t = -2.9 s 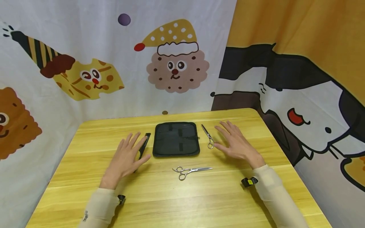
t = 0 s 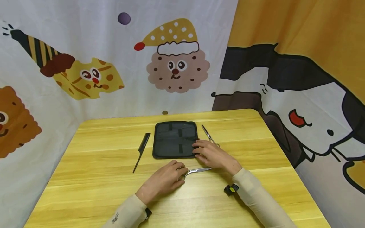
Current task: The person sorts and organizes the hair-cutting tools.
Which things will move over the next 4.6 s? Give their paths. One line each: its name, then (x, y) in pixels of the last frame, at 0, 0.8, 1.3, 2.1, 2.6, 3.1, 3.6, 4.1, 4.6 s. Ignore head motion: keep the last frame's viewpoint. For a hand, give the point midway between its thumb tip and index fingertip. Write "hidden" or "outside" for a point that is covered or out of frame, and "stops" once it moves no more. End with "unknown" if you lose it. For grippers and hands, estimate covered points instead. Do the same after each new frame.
silver hair-cutting scissors: (190, 171) (188, 173) (185, 173) (173, 166) (169, 153) (168, 147) stops
left hand: (187, 177) (182, 178) (178, 180) (165, 171) (162, 160) (162, 153) stops
right hand: (195, 155) (195, 155) (195, 155) (195, 155) (195, 155) (195, 155) (195, 153) (195, 140) (182, 145)

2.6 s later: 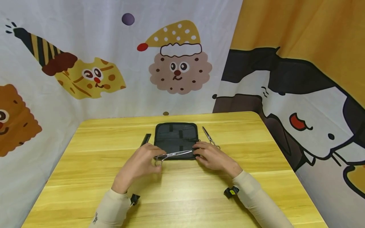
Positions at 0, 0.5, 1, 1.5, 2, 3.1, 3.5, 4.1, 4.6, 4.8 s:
silver hair-cutting scissors: (170, 155) (169, 148) (167, 145) (166, 145) (168, 146) (169, 149) (172, 152) stops
left hand: (163, 161) (163, 154) (161, 152) (160, 152) (161, 153) (163, 155) (165, 158) (168, 160) stops
right hand: (195, 157) (195, 157) (196, 155) (196, 142) (184, 146) (181, 154) (183, 155) (184, 153) (184, 148) (184, 147)

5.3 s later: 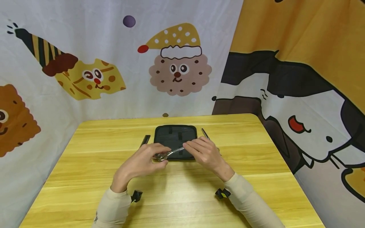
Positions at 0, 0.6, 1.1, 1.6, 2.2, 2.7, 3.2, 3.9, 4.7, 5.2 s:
silver hair-cutting scissors: (173, 151) (176, 145) (180, 142) (180, 143) (179, 146) (178, 147) (178, 147) (177, 146) (173, 144) (165, 140)
left hand: (170, 157) (172, 146) (173, 144) (175, 146) (174, 145) (173, 147) (172, 147) (171, 147) (168, 146) (159, 142)

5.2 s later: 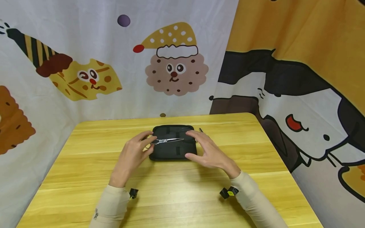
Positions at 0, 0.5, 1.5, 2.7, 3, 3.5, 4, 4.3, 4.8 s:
silver hair-cutting scissors: (161, 141) (157, 140) (154, 140) (150, 140) (150, 140) (147, 137) (146, 134) stops
left hand: (155, 142) (151, 141) (148, 141) (144, 142) (143, 143) (140, 140) (139, 136) (140, 134) (142, 134)
right hand: (187, 144) (190, 145) (193, 154) stops

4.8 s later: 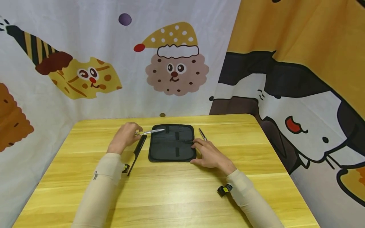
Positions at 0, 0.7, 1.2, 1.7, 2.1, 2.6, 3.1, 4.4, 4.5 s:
silver hair-cutting scissors: (147, 132) (149, 132) (153, 132) (156, 131) (159, 131) (163, 130) (165, 130) (168, 131) (168, 130)
left hand: (142, 134) (145, 134) (148, 132) (151, 131) (154, 131) (158, 131) (159, 132) (164, 132) (164, 132)

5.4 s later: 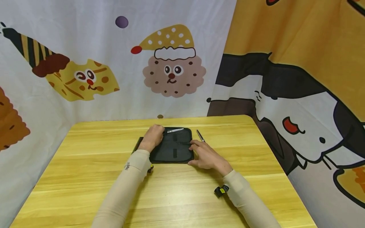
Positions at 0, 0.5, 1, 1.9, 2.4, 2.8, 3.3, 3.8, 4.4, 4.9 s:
left hand: (163, 134) (164, 134) (164, 133) (157, 145) (159, 151) (159, 156) stops
right hand: (190, 157) (189, 157) (190, 157) (190, 157) (189, 157) (189, 157) (189, 157) (189, 157) (188, 155) (196, 146)

